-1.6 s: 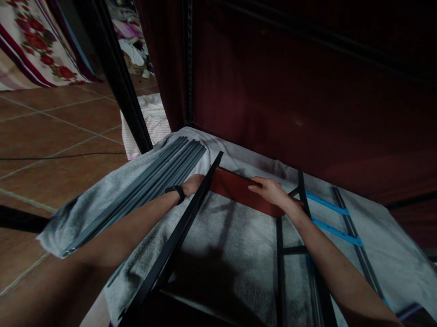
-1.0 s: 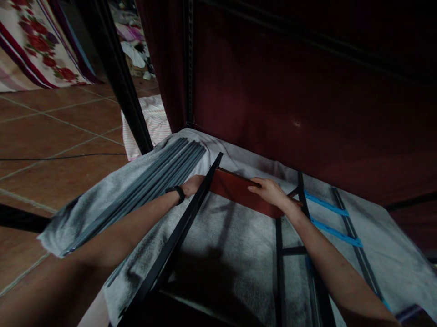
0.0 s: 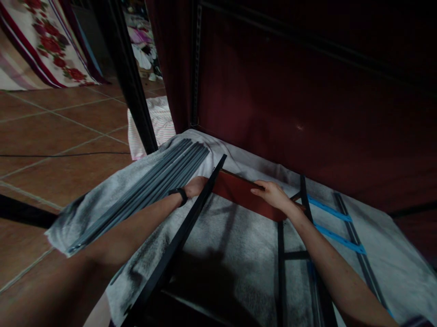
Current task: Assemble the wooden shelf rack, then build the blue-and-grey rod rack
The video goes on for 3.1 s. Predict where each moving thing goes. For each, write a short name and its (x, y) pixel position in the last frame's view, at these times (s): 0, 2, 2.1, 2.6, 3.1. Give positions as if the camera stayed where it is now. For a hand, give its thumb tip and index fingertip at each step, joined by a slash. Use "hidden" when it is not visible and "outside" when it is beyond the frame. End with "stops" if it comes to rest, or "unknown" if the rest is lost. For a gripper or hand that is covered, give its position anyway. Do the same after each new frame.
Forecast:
left hand: (210, 189)/(210, 191) (212, 187)/(209, 189) (213, 183)/(210, 186) (219, 164)/(213, 172) (219, 165)/(213, 168)

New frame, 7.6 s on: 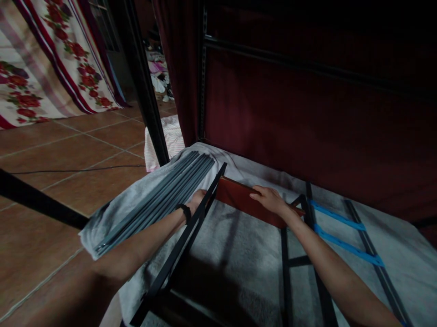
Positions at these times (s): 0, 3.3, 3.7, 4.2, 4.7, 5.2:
right hand: (252, 194)/(252, 195) (251, 195)/(250, 193) (251, 195)/(249, 192) (251, 195)/(250, 194) (251, 195)/(249, 191) (255, 190)/(250, 183)

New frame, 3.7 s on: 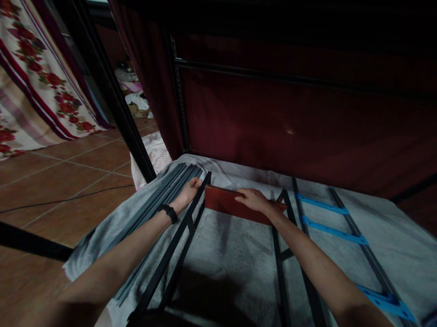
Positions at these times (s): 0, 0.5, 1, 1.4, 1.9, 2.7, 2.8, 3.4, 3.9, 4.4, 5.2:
small silver hex key: hidden hidden hidden hidden hidden hidden (181, 185) (361, 267) (312, 218) (293, 205) (293, 204)
left hand: (204, 181)/(200, 187) (204, 180)/(202, 187) (206, 179)/(205, 188) (196, 191)/(191, 195) (192, 211)/(189, 215) unknown
right hand: (236, 198)/(236, 196) (237, 199)/(237, 198) (237, 198)/(236, 194) (239, 193)/(234, 187) (288, 219)/(281, 209) (341, 260)/(323, 247) (342, 259)/(323, 248) (388, 282)/(360, 266) (316, 219)/(314, 219) (295, 209)/(292, 206) (297, 209)/(292, 206)

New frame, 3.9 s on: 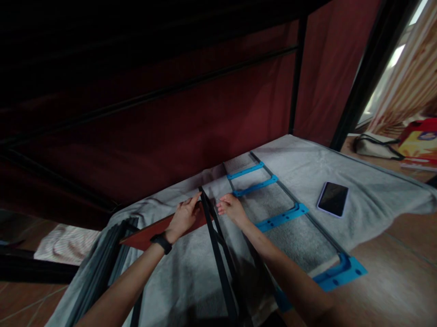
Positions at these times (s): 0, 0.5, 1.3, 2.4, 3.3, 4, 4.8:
small silver hex key: (216, 203) (209, 199) (208, 198) hidden hidden hidden hidden
right hand: (218, 202)/(220, 201) (213, 200)/(208, 201) (213, 200)/(208, 201) (209, 201)/(203, 199) (208, 197)/(206, 203) stops

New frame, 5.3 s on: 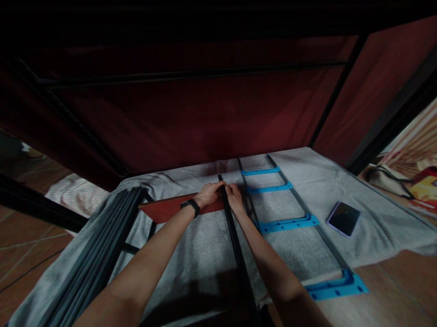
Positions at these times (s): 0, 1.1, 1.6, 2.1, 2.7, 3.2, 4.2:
reddish-brown wooden shelf board: (178, 208) (181, 206) (182, 203) stops

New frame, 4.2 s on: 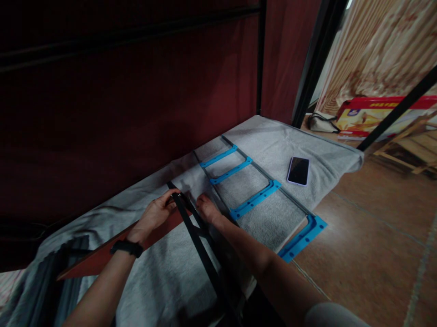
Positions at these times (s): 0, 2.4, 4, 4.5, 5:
reddish-brown wooden shelf board: (123, 243) (112, 257) (118, 253) (114, 255) (121, 253)
black metal side frame: (205, 245) hidden hidden hidden (207, 276)
left hand: (178, 203)/(181, 193) (179, 210)/(182, 199) (178, 207)/(175, 201) stops

